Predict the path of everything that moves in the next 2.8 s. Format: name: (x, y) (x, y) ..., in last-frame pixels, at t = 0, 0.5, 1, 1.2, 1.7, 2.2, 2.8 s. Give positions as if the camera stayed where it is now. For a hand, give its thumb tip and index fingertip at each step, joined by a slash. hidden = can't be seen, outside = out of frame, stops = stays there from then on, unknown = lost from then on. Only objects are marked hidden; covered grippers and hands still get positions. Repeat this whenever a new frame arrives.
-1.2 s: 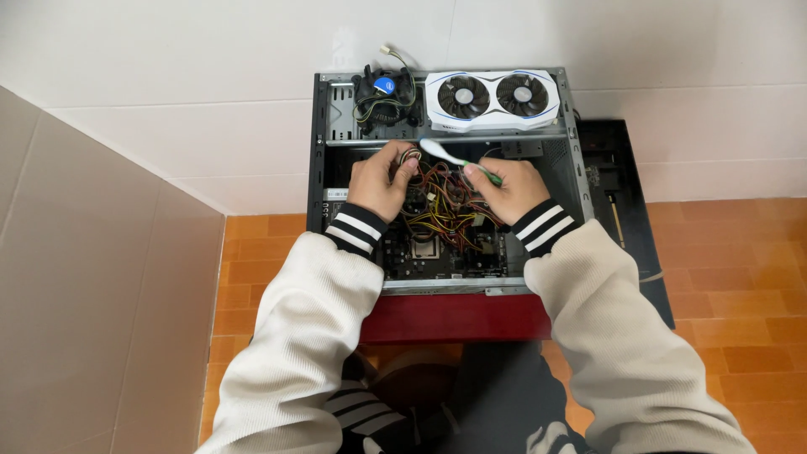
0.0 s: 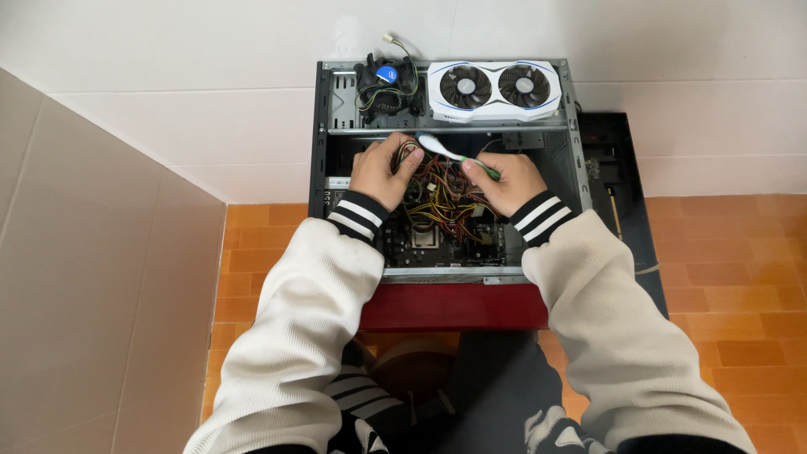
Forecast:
left hand: (420, 152)/(413, 155) (420, 162)/(419, 136) (414, 154)/(417, 131) (407, 153)/(416, 130) (419, 157)/(420, 164) (412, 152)/(424, 152) (408, 150)/(423, 147)

